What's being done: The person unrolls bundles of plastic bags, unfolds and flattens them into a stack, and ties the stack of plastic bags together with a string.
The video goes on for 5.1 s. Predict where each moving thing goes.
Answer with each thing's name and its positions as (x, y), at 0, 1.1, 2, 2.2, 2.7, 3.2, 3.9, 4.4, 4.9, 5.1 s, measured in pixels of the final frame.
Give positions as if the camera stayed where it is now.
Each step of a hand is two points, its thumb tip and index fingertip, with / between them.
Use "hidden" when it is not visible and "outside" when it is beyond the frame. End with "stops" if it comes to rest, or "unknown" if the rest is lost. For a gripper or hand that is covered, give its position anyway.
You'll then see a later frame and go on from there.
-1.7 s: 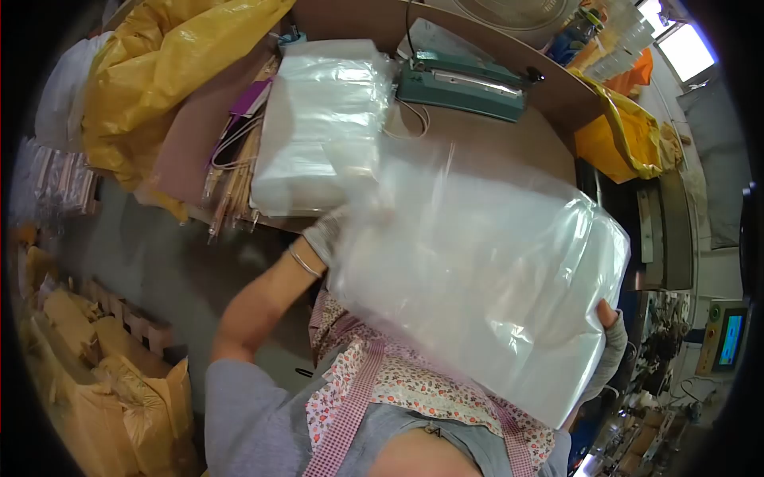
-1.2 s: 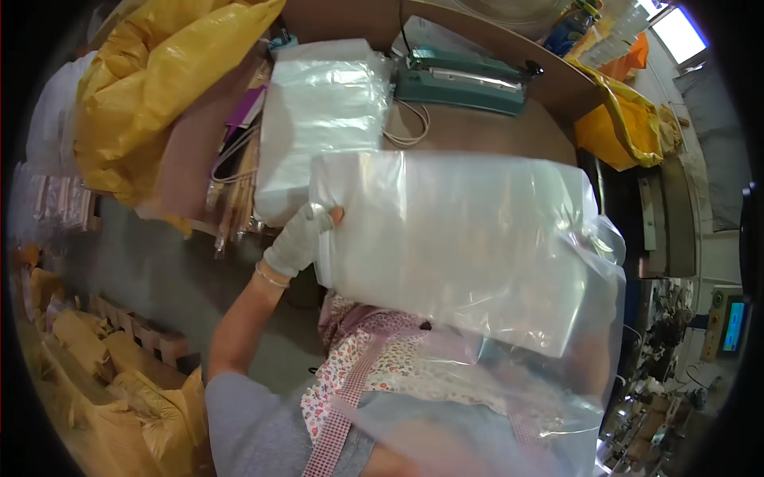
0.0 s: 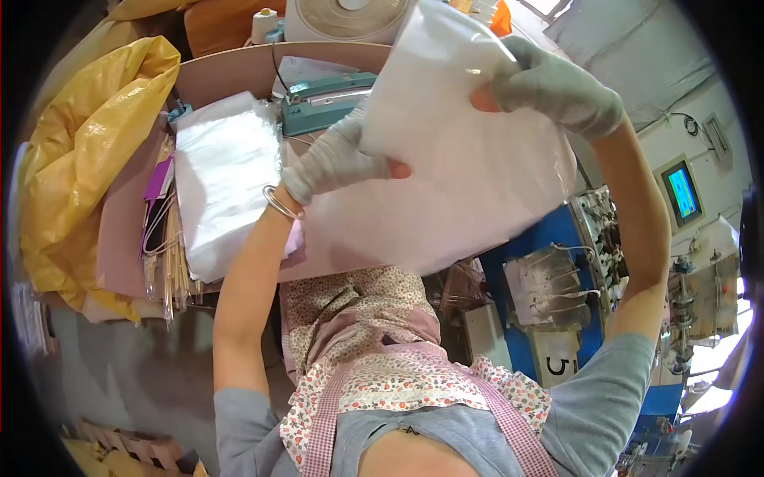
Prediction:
bundle of clear plastic bags: (460, 161) (311, 176) (238, 186) (231, 198) (238, 193) stops
white string: (309, 154) (309, 154) (309, 154) (309, 154) (299, 148) (289, 141) (282, 143) (299, 144) (314, 127) (304, 115)
left hand: (379, 108)/(401, 96) (214, 117)/(216, 116) (242, 98)/(236, 80) (227, 98)/(219, 84) (166, 214)/(158, 207) (159, 171)/(154, 172) (212, 124)/(203, 130) (183, 153)/(176, 158) (172, 168)/(164, 171) (167, 167)/(156, 173)
right hand: (490, 96)/(469, 75) (373, 126)/(364, 142) (275, 235)/(267, 224) (261, 163)/(247, 143) (309, 171)/(303, 160) (296, 127)/(299, 124) (265, 109)/(263, 110) (316, 139)/(310, 136) (343, 106)/(340, 109) (325, 76)/(319, 80)

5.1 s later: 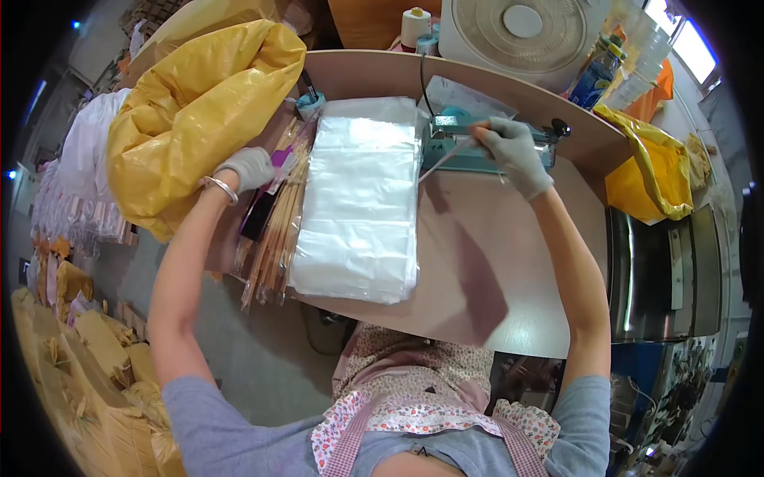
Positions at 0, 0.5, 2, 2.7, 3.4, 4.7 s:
white string: (444, 161) (368, 143) (406, 162) (419, 161) (401, 168) (410, 176)
left hand: (278, 170)/(267, 170) (339, 129)/(345, 134) (402, 147)/(405, 158) (401, 163)/(412, 159) (364, 148)/(362, 146) (420, 148)/(412, 151)
right hand: (477, 127)/(470, 128) (343, 113)/(341, 115) (416, 182)/(419, 183) (418, 160)/(415, 155) (444, 188)/(444, 183) (431, 172)/(427, 177)

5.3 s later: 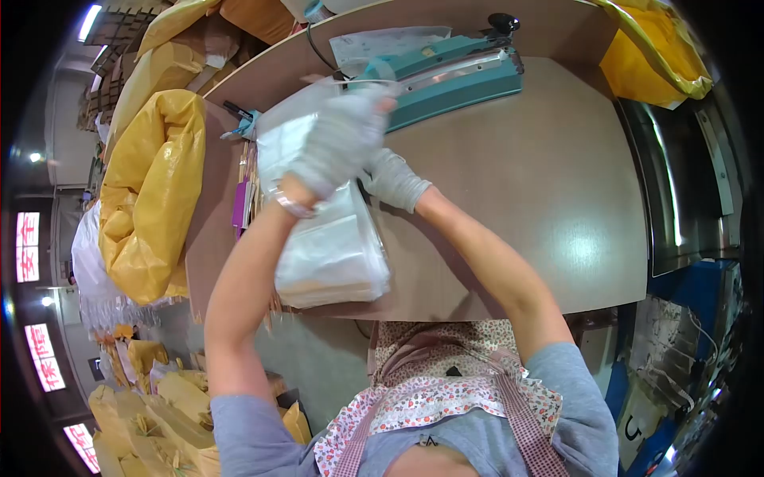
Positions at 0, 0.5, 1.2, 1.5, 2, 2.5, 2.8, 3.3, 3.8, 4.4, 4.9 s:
white string: (356, 83) (385, 99) (360, 158) (370, 152) (340, 164) (308, 149) (360, 156) (351, 166) (368, 163) (360, 158) (295, 173)
left hand: (383, 110)/(383, 101) (384, 111)/(381, 111) (342, 152)/(342, 151) (357, 161)/(354, 160) (264, 151)/(254, 150) (368, 135)/(373, 121) (359, 161)/(356, 156) (328, 154)/(335, 162) (360, 154)/(353, 154) (352, 153)/(347, 155) (363, 162)/(358, 154)
right hand: (360, 171)/(357, 162) (358, 158)/(359, 158) (375, 145)/(372, 155) (372, 137)/(370, 147) (374, 144)/(369, 150) (366, 142)/(362, 150) (370, 134)/(364, 140) (401, 168)/(401, 162) (422, 180)/(416, 168) (392, 175)/(397, 165) (351, 137)/(345, 126)

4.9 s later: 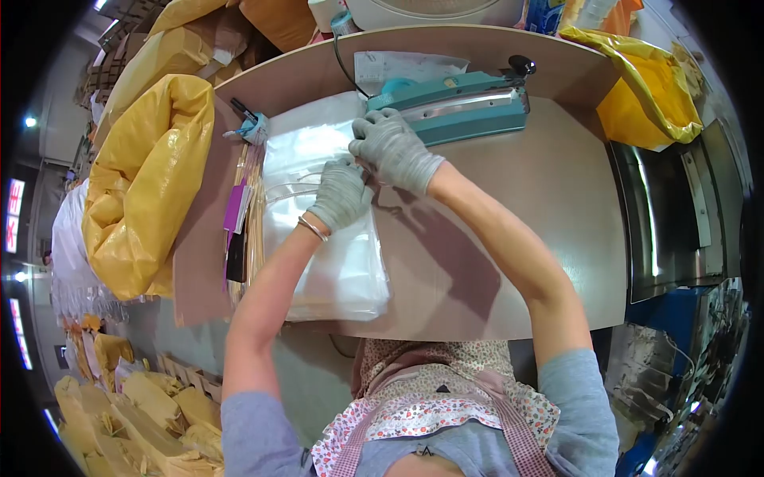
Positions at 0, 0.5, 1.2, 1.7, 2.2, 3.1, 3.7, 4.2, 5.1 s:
white string: (304, 182) (353, 166) (358, 170) (358, 169) (351, 182) (335, 182) (331, 191) (343, 192) (326, 175)
left hand: (373, 181)/(367, 172) (360, 172)/(360, 177) (360, 176)/(360, 173) (356, 181)/(356, 176) (352, 184)/(351, 179) (342, 196)/(343, 202) (276, 205)/(279, 217) (391, 274)/(397, 253) (346, 272)/(324, 236)
right hand: (367, 155)/(363, 142) (364, 180)/(368, 172) (368, 173)/(370, 165) (365, 175)/(365, 172) (365, 184)/(363, 181) (365, 180)/(362, 181) (384, 171)/(389, 168) (378, 187)/(379, 174) (340, 170)/(350, 160)

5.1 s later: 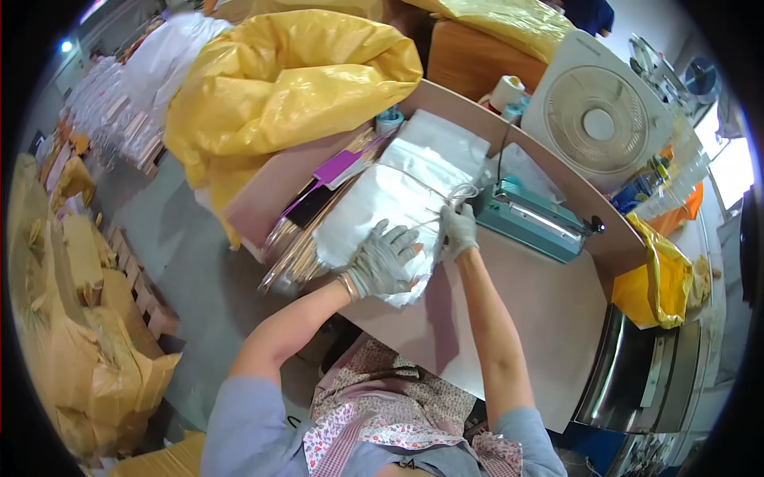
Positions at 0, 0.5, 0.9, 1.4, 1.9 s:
purple card: (338, 166) (338, 166) (358, 150) (362, 159) (362, 159)
black phone: (310, 205) (318, 193) (341, 164) (328, 182) (324, 181)
left hand: (416, 282)/(418, 245) (320, 193)/(314, 185) (342, 169)/(340, 165) (334, 198)/(323, 179) (327, 197)/(319, 177)
right hand: (447, 208)/(453, 206) (478, 342)/(476, 335) (473, 347)/(471, 339) stops

